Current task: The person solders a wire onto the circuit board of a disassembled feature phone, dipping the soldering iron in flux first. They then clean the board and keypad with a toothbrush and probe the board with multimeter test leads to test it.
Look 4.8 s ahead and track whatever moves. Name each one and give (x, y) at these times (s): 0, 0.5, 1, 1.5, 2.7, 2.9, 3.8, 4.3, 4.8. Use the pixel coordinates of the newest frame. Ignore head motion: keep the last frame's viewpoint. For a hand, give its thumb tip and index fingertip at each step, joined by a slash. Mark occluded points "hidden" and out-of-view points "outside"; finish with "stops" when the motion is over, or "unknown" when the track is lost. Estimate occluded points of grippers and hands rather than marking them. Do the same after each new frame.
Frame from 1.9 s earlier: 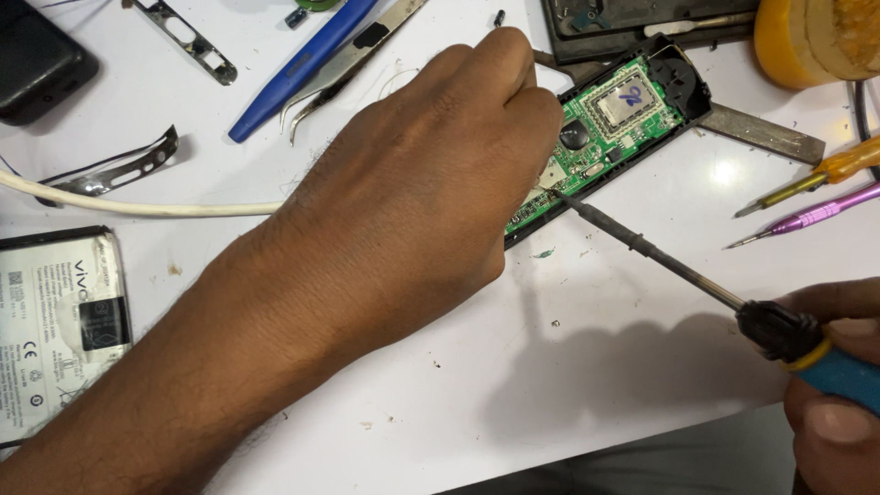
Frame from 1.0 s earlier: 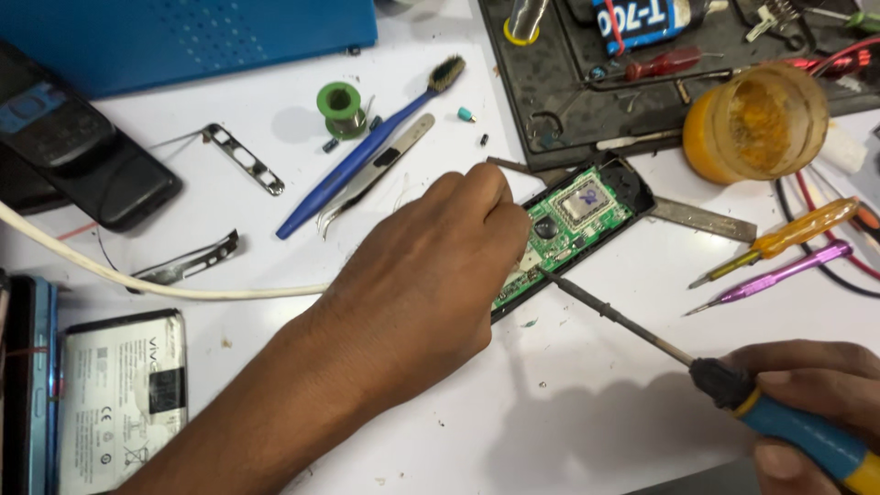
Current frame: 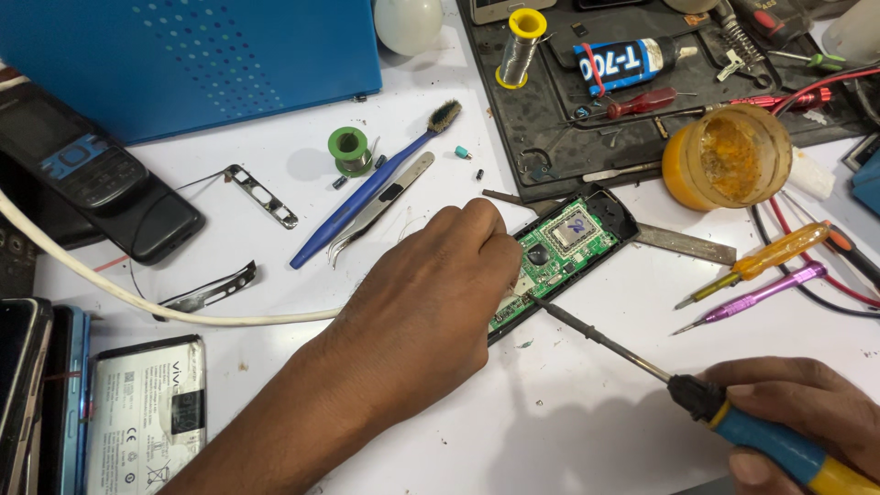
black feature phone with exposed circuit board: (545, 264) (543, 263) (542, 264) (551, 257) (571, 193) (570, 194) stops
blue and yellow soldering iron: (708, 404) (707, 405) (705, 404) (728, 400) (755, 402) stops
white cable with frayed wires: (93, 279) (92, 278) (91, 278) (42, 244) outside outside outside outside outside
left hand: (464, 298)/(489, 296) (466, 297)/(490, 296) (465, 300)/(487, 299) (488, 285)/(497, 286) (485, 242)/(510, 215) (483, 243)/(512, 215) (474, 251)/(506, 225) (484, 249)/(511, 227) (477, 248)/(509, 225)
right hand: (728, 434)/(737, 394) (732, 433)/(738, 390) (724, 439)/(728, 397) (755, 426)/(749, 373) (800, 433)/(780, 370) (810, 430)/(793, 375) (815, 416)/(801, 359) stops

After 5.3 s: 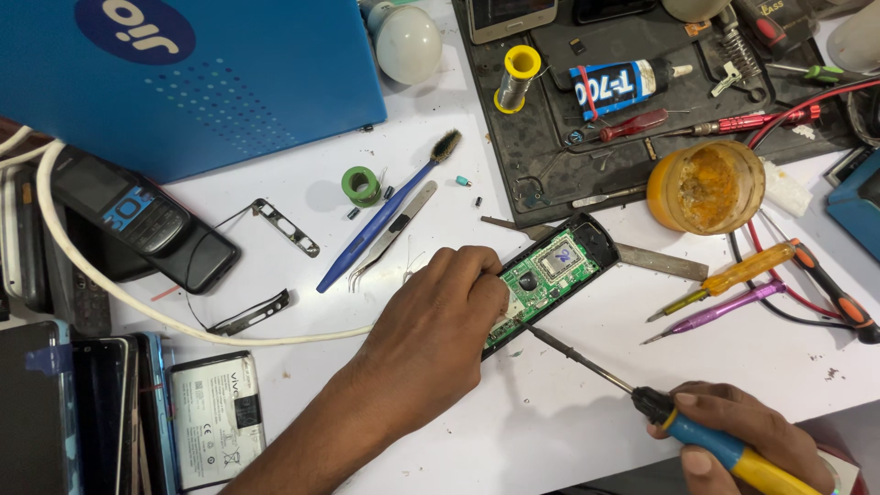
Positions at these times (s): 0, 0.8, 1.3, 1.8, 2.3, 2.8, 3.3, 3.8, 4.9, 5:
black feature phone with exposed circuit board: (533, 286) (535, 297) (528, 301) (526, 307) (526, 307) (524, 305) (524, 305) (525, 306) (531, 318) (531, 318)
blue and yellow soldering iron: (663, 411) (675, 414) (641, 429) (628, 430) (624, 432) (616, 423) (614, 423) (616, 421) (731, 400) (796, 434)
white cable with frayed wires: (107, 285) (102, 292) (86, 300) (80, 299) (90, 287) (96, 285) (97, 286) (90, 284) (102, 329) (102, 329)
left hand: (473, 320)/(492, 305) (482, 294)/(477, 288) (472, 373)/(462, 321) (448, 344)/(462, 327) (469, 330)/(461, 323) (468, 324)/(460, 318) (460, 318)/(455, 314) (461, 321)/(456, 315) (408, 282)/(393, 209) (427, 289)/(411, 227)
right hand: (693, 433)/(685, 385) (701, 434)/(710, 396) (673, 453)/(676, 409) (657, 455)/(656, 409) (650, 459)/(648, 416) (650, 442)/(651, 408) (648, 434)/(650, 411) (661, 432)/(649, 415) (806, 413)/(742, 390) (861, 456)/(799, 427)

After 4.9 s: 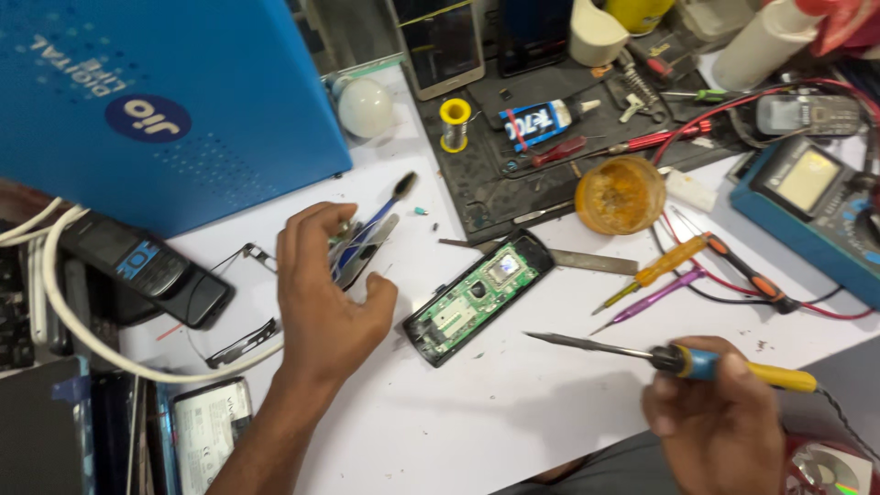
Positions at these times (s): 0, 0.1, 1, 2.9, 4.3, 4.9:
black feature phone with exposed circuit board: (478, 296) (478, 296) (604, 362) (574, 374) (413, 392) (384, 380)
blue and yellow soldering iron: (679, 362) (737, 382) outside hidden hidden hidden
blue toothbrush: (374, 224) (374, 224) (374, 224) (374, 224) (374, 224) (429, 168)
left hand: (371, 276)/(351, 214) (387, 279)/(366, 227) (627, 394)/(586, 321) (586, 387)/(566, 350) (412, 424)/(426, 381) (352, 408)/(390, 359)
right hand: (742, 362)/(687, 351) (794, 393)/(737, 375) outside unknown

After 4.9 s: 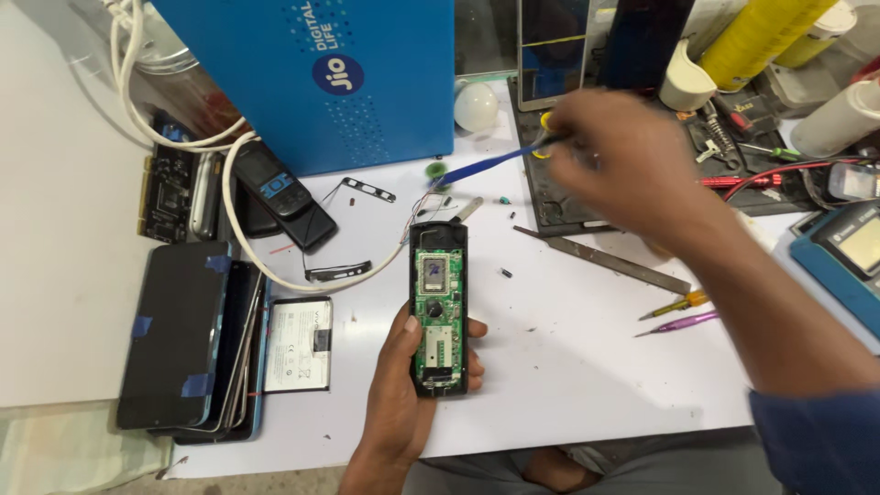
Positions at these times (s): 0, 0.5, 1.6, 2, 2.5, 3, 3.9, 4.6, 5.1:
black feature phone with exposed circuit board: (439, 309) (342, 242) (156, 112) (260, 168) (495, 310) (502, 326) (546, 328) (545, 320) (536, 319)
blue toothbrush: (509, 157) (576, 255) (616, 262) (600, 264) (546, 325) (581, 311) (582, 326) (611, 325) (602, 341)
white cable with frayed wires: (250, 254) (240, 225) (210, 105) (193, 192) stops
left hand: (412, 320)/(445, 297) (383, 290)/(373, 261) (206, 163)/(180, 150) (303, 198)/(285, 177) (427, 289)/(500, 271) (434, 295)/(506, 289) (492, 298)/(549, 293) (487, 283)/(547, 279) (483, 285)/(536, 282)
right hand: (562, 155)/(560, 132) (586, 274)/(594, 251) (602, 289)/(601, 276) (611, 292)/(605, 266) (580, 328)/(572, 303) (604, 332)/(598, 307) (607, 346)/(601, 319) (627, 348)/(625, 320) (624, 362)/(623, 335)

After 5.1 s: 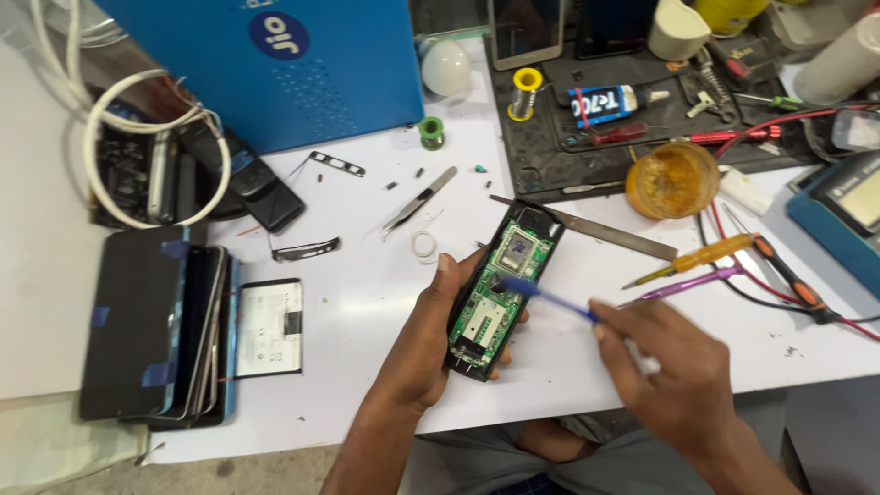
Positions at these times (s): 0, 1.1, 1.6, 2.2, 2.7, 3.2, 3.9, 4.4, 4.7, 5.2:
black feature phone with exposed circuit board: (502, 290) (442, 249) (472, 267) (509, 278) (521, 287) (487, 265) (514, 310) (478, 312) (488, 315) (461, 303)
blue toothbrush: (577, 311) (518, 362) (561, 337) (582, 297) (567, 290) (567, 332) (587, 287) (553, 358) (583, 312) (620, 309)
left hand: (439, 255)/(505, 250) (398, 235)/(460, 208) (431, 248)/(491, 241) (468, 249)/(528, 281) (496, 258)/(532, 277) (541, 294)/(512, 268) (474, 277)/(522, 277) (446, 274)/(493, 275) (465, 287)/(492, 276) (428, 268)/(501, 256)
right hand: (597, 332)/(595, 304) (539, 375)/(534, 349) (577, 352)/(576, 326) (592, 323)/(594, 297) (580, 309)/(580, 280) (598, 344)/(587, 350) (597, 310)/(605, 294) (582, 357)/(587, 349) (596, 337)/(602, 322) (631, 337)/(632, 312)

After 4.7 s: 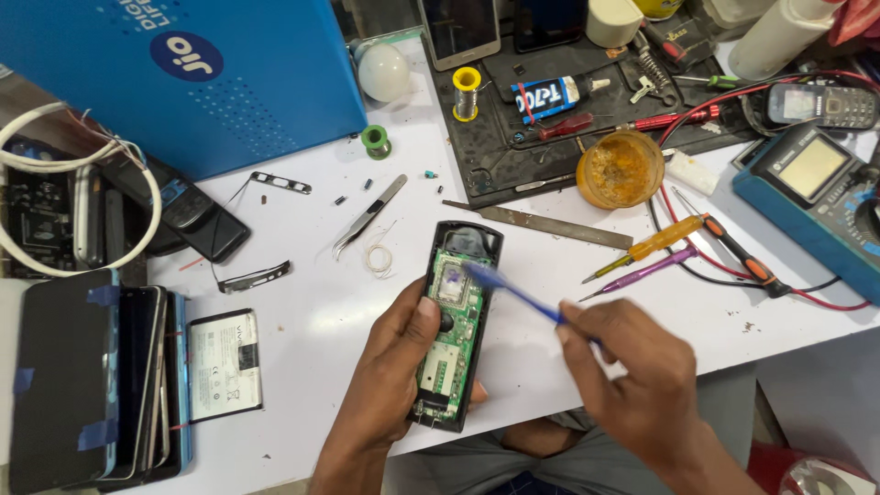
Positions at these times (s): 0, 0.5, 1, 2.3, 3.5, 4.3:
black feature phone with exposed circuit board: (452, 325) (421, 317) (436, 339) (383, 287) (437, 341) (430, 344)
blue toothbrush: (547, 312) (585, 304) (505, 344) (509, 372) (499, 345) (542, 291)
left hand: (424, 299)/(455, 283) (383, 284)/(458, 263) (413, 297)/(487, 290) (343, 256)/(408, 222) (377, 293)/(465, 286) (422, 316)/(444, 293)
right hand: (563, 336)/(567, 321) (598, 332)/(598, 305) (534, 348)/(526, 329) (522, 380)/(516, 360) (519, 353)/(519, 339) (548, 308)/(554, 298)

